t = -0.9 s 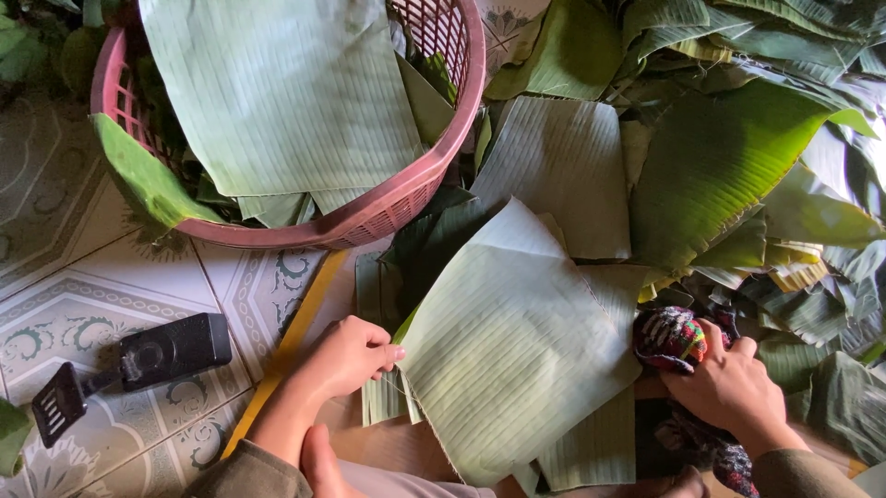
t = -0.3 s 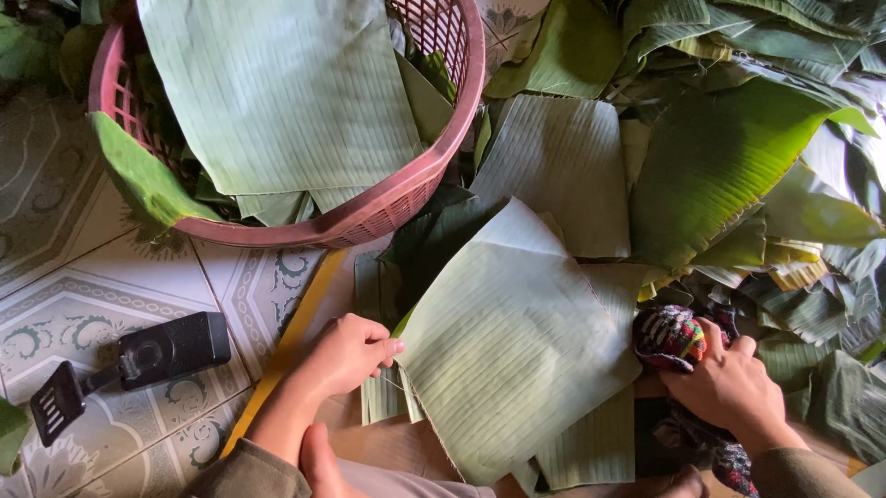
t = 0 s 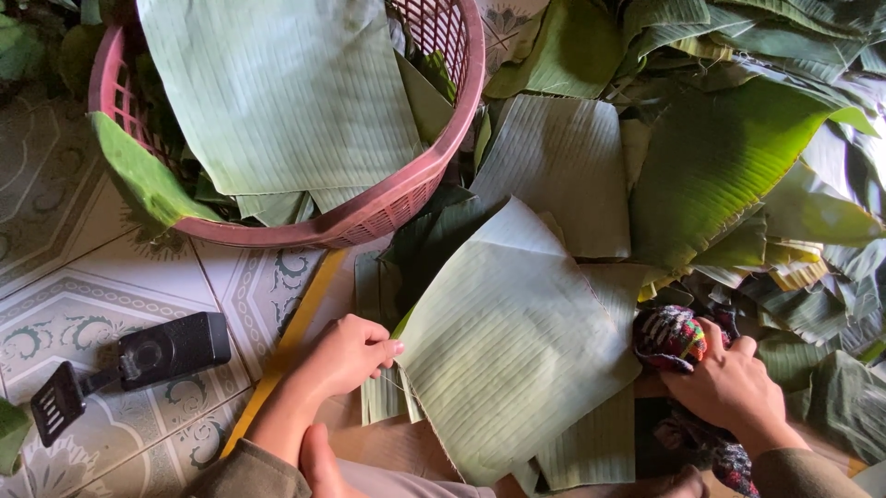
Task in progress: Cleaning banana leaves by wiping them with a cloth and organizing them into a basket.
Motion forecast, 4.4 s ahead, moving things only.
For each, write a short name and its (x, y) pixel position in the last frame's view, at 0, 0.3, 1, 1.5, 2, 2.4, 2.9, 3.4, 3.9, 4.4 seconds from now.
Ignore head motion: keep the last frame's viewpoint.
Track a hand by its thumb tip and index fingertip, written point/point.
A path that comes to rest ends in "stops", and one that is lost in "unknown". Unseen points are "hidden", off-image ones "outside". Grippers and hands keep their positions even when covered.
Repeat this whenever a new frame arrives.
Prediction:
left hand: (396, 350)/(385, 370) (394, 321)/(381, 362) (406, 347)/(394, 358) (398, 333)/(396, 345) (409, 351)/(390, 354) (408, 349)/(387, 352) (401, 344)/(398, 331) (396, 342)/(389, 356) (394, 326)/(395, 345) (406, 340)/(397, 343)

